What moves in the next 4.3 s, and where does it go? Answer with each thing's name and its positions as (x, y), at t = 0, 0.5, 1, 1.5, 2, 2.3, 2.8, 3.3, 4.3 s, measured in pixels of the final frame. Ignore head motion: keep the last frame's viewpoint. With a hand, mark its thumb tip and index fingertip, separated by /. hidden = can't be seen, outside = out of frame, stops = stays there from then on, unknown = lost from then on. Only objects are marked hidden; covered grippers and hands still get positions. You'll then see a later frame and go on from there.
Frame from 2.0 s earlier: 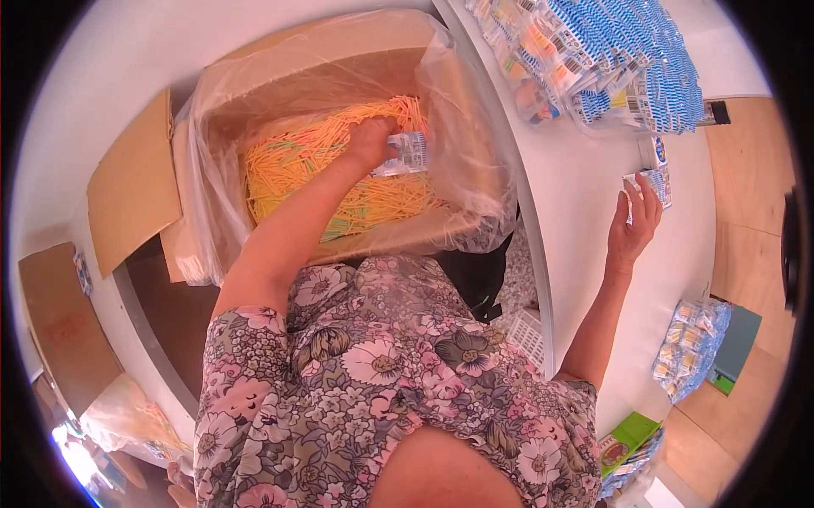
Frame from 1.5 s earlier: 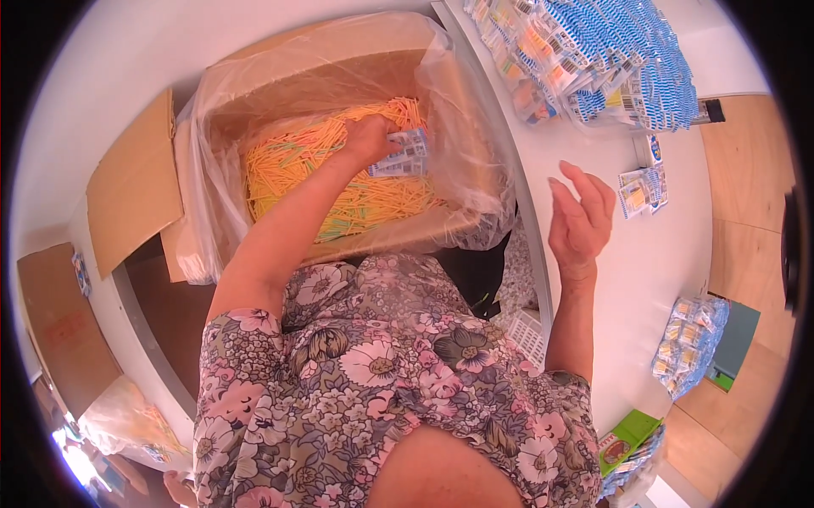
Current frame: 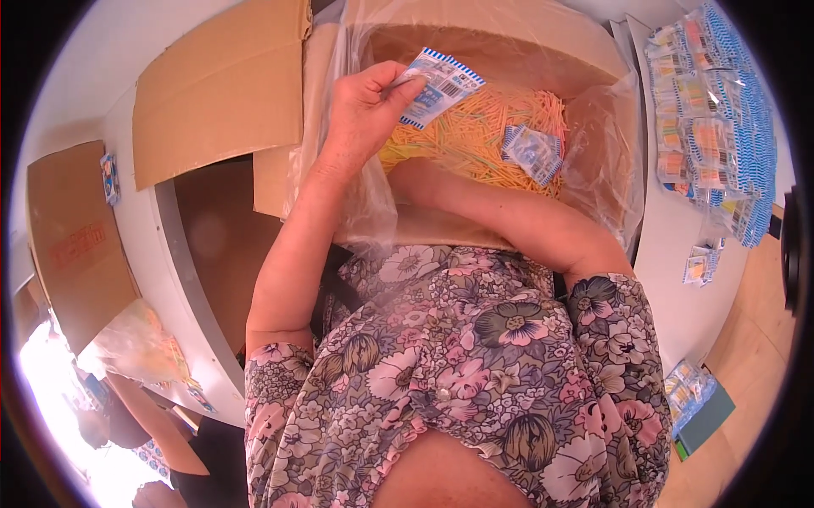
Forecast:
blue and white snack packet: (443, 85) (448, 84) (499, 176) (481, 170) (469, 112) (482, 139) (490, 143) (486, 137) (464, 141)
blue and white snack packet: (432, 90) (401, 79) (474, 178) (474, 168) (460, 145) (460, 146) (452, 150) (448, 142) (438, 166)
bundle of yellow sticks: hidden (411, 149) (474, 110) (474, 100) (510, 180) (546, 156) (541, 174) (542, 169) (515, 128)
left hand: (419, 83)/(420, 83) (392, 70)/(400, 64) (471, 169)/(480, 164) (473, 152)/(474, 147) (461, 119)/(465, 123) (456, 131)/(462, 133) (455, 123)/(466, 116) (455, 113)/(459, 119) (454, 125)/(457, 117)
right hand: (401, 186)/(400, 185) (424, 168)/(423, 162) (462, 127)/(462, 123) (452, 107)/(469, 105) (506, 169)/(514, 166) (532, 133)/(542, 144) (530, 142)/(543, 157) (531, 132)/(544, 149) (511, 85)/(530, 107)

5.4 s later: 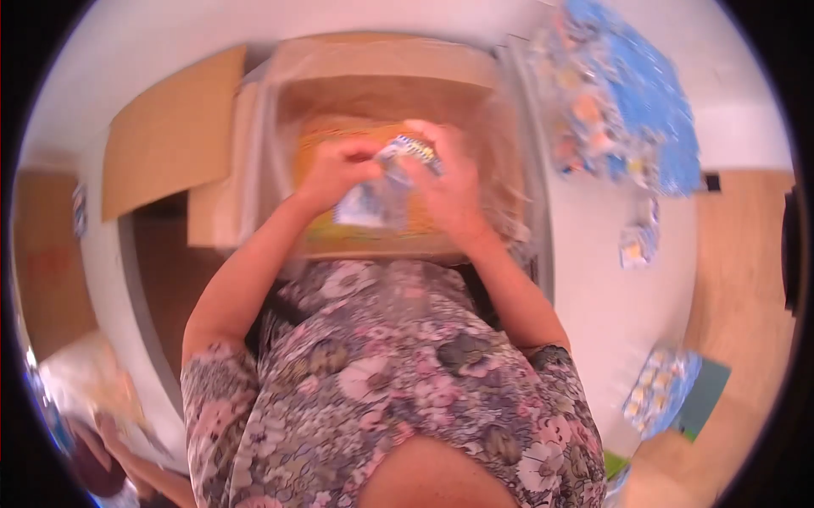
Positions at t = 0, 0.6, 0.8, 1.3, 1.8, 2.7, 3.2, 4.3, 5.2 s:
blue and white snack packet: (407, 161) (611, 232) stops
blue and white snack packet: (369, 203) (348, 205) (353, 197) (358, 142) (346, 105) (352, 111) (344, 152) stops
bundle of yellow and green sticks: hidden hidden hidden hidden hidden (381, 181) (368, 164) (313, 135) (335, 153)
left hand: (376, 170)/(380, 161) (348, 173)/(351, 164) (349, 169)/(352, 158) (344, 142)/(350, 140) (325, 113)/(330, 118) (339, 135)/(320, 129) (382, 192)/(387, 177) (328, 121)/(340, 127) (342, 133)/(357, 135)
right hand: (401, 169)/(416, 130) (643, 236)/(653, 237) (511, 204)/(513, 198) (355, 128)/(366, 122) (381, 228)/(380, 223) (383, 189)/(391, 191) (366, 178)/(370, 173) (393, 201)/(395, 190) (357, 169)/(350, 120)

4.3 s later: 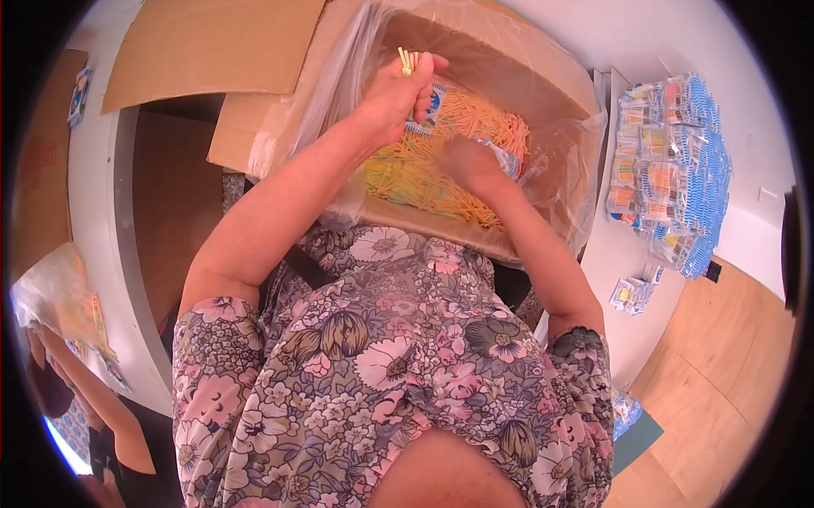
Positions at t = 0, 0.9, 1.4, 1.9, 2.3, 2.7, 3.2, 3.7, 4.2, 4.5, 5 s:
blue and white snack packet: (430, 107) (430, 107) (430, 107) (430, 107) (430, 107) (403, 97) (450, 103) (468, 127) (469, 122) (467, 142) (484, 106)
bundle of yellow and green sticks: (408, 66) (419, 95) (431, 102) (437, 100) (465, 130) (464, 150) (461, 173) (481, 174) (518, 190) (486, 189) (462, 170)
left hand: (435, 61)/(441, 73) (439, 79)/(450, 89) (450, 104)/(460, 96) (449, 126)/(457, 116) (446, 127)/(449, 111) (403, 93)/(388, 79) (440, 93)/(440, 84) (465, 120)/(470, 119) (465, 114)/(466, 123) (473, 132)/(476, 131) (477, 95)/(495, 104)
right hand: (446, 168)/(452, 159) (439, 124)/(461, 73) (423, 139)/(428, 66) (431, 103)/(449, 86) (469, 99)/(475, 113) (449, 190)/(452, 190) (463, 149)/(468, 156) (480, 141)/(475, 142) (518, 150)/(523, 170) (481, 156)/(485, 163) (486, 134)/(476, 131)

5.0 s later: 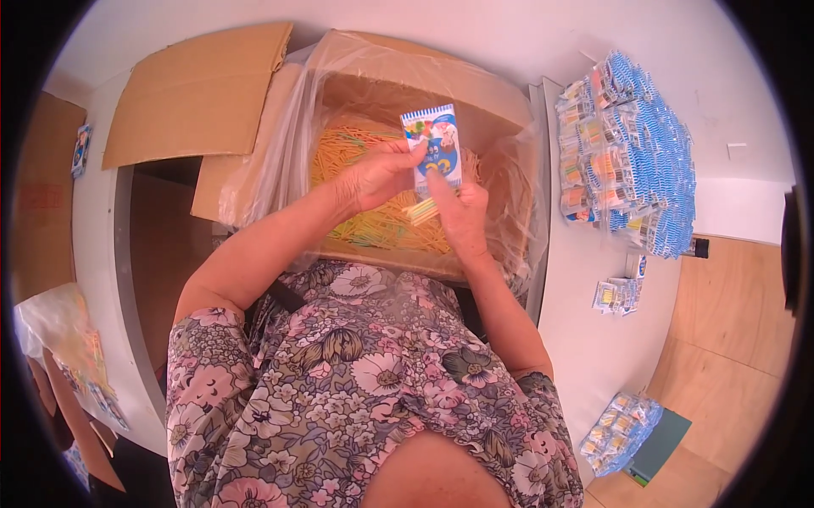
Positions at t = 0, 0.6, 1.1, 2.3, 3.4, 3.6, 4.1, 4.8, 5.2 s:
blue and white snack packet: (434, 150) (433, 171) (436, 177) (456, 178) (600, 283) stops
blue and white snack packet: hidden hidden hidden hidden (431, 192) (432, 188) (438, 183) (373, 120) (382, 114)
bundle of yellow and green sticks: (424, 210) (445, 218) (488, 207) hidden hidden hidden hidden hidden hidden
left hand: (425, 142)/(444, 146) (432, 163)/(442, 163) (427, 173)/(432, 169) (427, 169)/(434, 166) (413, 192)/(426, 176) (424, 192)/(427, 181) (439, 169)/(442, 166) (364, 125)/(370, 124) (372, 121)/(378, 119)
right hand: (438, 174)/(431, 173) (447, 179)/(440, 183) (484, 169)/(494, 190) (474, 181)/(484, 162) (596, 287)/(613, 280) (589, 281)/(600, 274) (499, 216)/(508, 205) (357, 213)/(355, 212) (355, 225)/(355, 225)

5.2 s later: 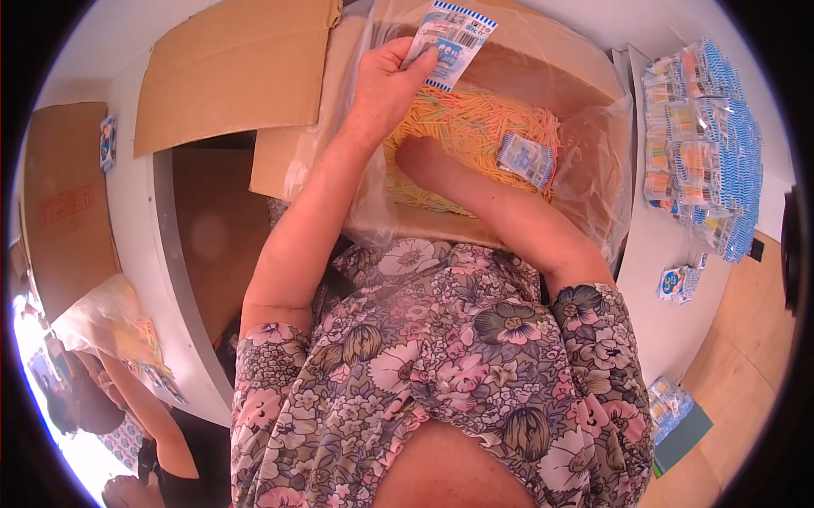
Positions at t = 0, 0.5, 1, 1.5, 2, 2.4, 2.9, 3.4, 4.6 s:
blue and white snack packet: (449, 44) (438, 40) (424, 55) (485, 137) (508, 156) (495, 115) (490, 110) (494, 112) (666, 257)
bundle of yellow sticks: hidden (418, 122) (447, 108) (491, 89) (520, 111) (510, 203) (548, 141) (528, 99) hidden
left hand: (436, 53)/(444, 50) (425, 49)/(432, 44) (417, 64)/(426, 59) (477, 137)/(490, 131) (489, 150)/(503, 141) (481, 117)/(494, 110) (469, 115)/(475, 104) (472, 117)/(479, 108) (484, 122)/(489, 108)
right hand: (414, 164)/(414, 164) (416, 132)/(416, 134) (417, 80)/(413, 90) (457, 96)/(451, 71) (496, 103)/(506, 110) (507, 183)/(515, 183) (547, 100)/(555, 116) (518, 69)/(527, 89) (679, 257)/(695, 259)

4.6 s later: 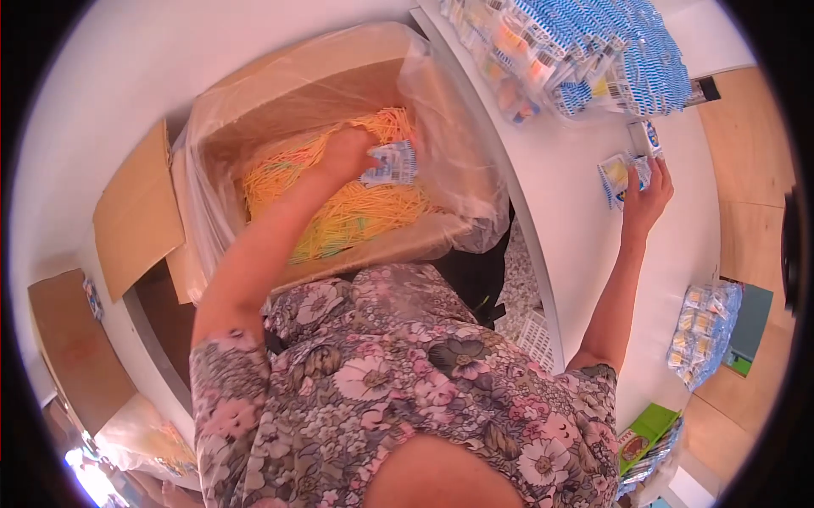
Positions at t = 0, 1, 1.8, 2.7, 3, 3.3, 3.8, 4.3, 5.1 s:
blue and white snack packet: (388, 161) (337, 145) (272, 116) (369, 217) (372, 207) (353, 183) (357, 183) (364, 202) (358, 179)
bundle of yellow sticks: hidden hidden hidden (348, 160) (349, 168) (316, 149) (319, 157) (340, 155) (375, 159)
left hand: (373, 162)/(373, 147) (326, 145)/(333, 142) (256, 128)/(258, 120) (354, 217)/(360, 210) (360, 206)/(365, 200) (343, 189)/(347, 177) (337, 184)/(343, 173) (351, 198)/(359, 191) (340, 186)/(346, 174)
right hand: (633, 169)/(650, 158) (352, 136)/(363, 131) (373, 232)/(373, 231) (345, 173)/(348, 174) (341, 155)/(336, 149) (345, 142)/(338, 154) (361, 163)/(356, 164) (322, 164)/(336, 159) (354, 128)/(371, 138)

